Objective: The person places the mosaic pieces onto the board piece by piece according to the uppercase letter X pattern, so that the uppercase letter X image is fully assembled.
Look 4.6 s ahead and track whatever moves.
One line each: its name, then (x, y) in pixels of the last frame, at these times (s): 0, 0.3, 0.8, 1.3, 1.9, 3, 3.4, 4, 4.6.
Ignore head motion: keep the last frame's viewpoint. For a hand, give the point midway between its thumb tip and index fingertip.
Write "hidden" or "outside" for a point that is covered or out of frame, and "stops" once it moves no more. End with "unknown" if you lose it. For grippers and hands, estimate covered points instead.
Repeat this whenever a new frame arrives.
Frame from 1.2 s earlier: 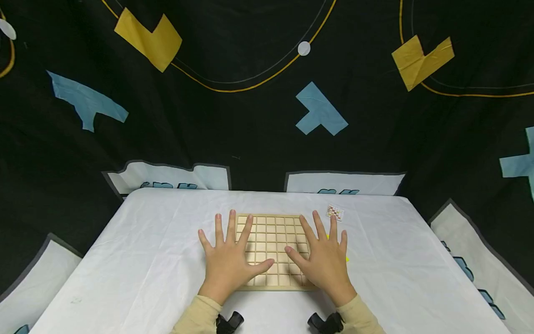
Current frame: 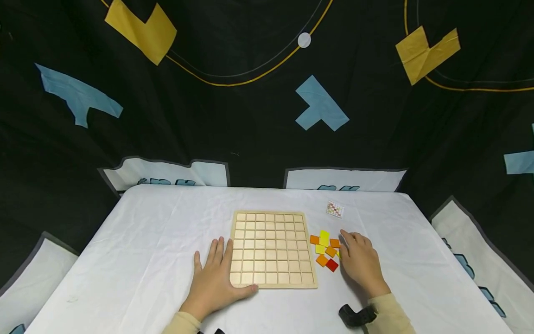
orange square tile: (335, 243) (334, 243) (337, 241) (305, 228) (261, 222) (251, 225) stops
orange square tile: (315, 239) (315, 239) (315, 239) (315, 239) (315, 239) (315, 239) (315, 239) (315, 239) (289, 232)
right hand: (334, 236) (329, 239) (328, 240) (299, 226) (255, 221) (256, 225) (295, 230) (307, 239) (282, 231)

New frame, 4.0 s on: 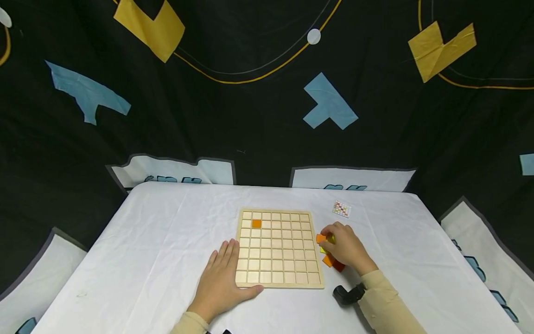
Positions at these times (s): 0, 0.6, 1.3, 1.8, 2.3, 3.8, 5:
orange square tile: (321, 238) (295, 231) (266, 232) stops
red square tile: (339, 266) (339, 266) (339, 266) (339, 266) hidden (324, 250) (276, 242)
right hand: (314, 239) (289, 230) (260, 231) (264, 235) (296, 242) (317, 248) (271, 242)

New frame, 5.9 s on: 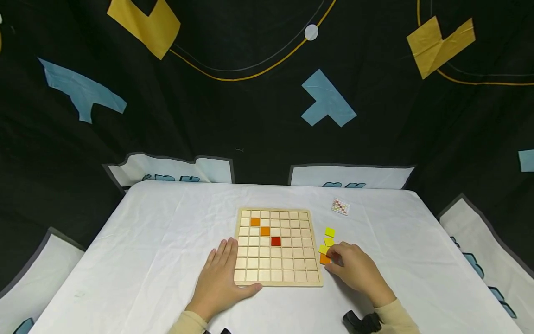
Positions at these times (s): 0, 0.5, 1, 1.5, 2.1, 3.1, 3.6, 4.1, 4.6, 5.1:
orange square tile: (325, 260) (325, 260) (314, 248) (288, 249) stops
orange square tile: (337, 250) (337, 250) (337, 250) (337, 250) (337, 250) (337, 250) (323, 250) (300, 258) (299, 263) (300, 263)
right hand: (318, 261) (319, 260) (308, 248) (283, 249) (283, 254) (329, 250) (315, 250) (293, 258) (292, 261) (297, 254)

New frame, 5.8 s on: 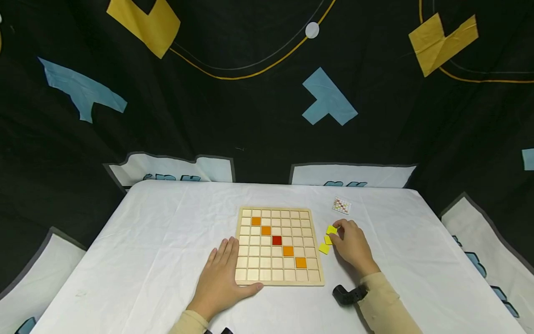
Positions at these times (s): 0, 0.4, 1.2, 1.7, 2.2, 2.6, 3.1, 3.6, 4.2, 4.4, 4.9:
yellow square tile: (332, 230) (323, 225) (295, 222) stops
yellow square tile: (328, 239) hidden hidden hidden (327, 239) (329, 241) (322, 234) (291, 229) (286, 232) stops
right hand: (325, 231) (316, 225) (289, 220) (297, 223) (319, 239) (322, 239) (315, 232) (286, 228) (281, 230) (283, 232) (310, 244)

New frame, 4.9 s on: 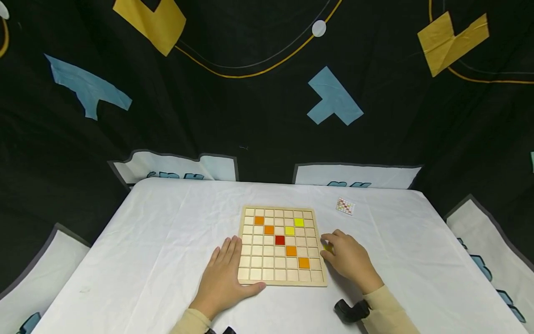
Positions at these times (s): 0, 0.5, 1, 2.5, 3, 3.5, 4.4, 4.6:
yellow square tile: (328, 248) (328, 250) (310, 242) (269, 251) stops
yellow square tile: (355, 254) (355, 254) (355, 254) (355, 254) (355, 253) (355, 253) (296, 246) (276, 251)
right hand: (313, 244) (322, 251) (304, 242) (268, 253) (316, 248) (344, 251) (289, 244) (269, 249)

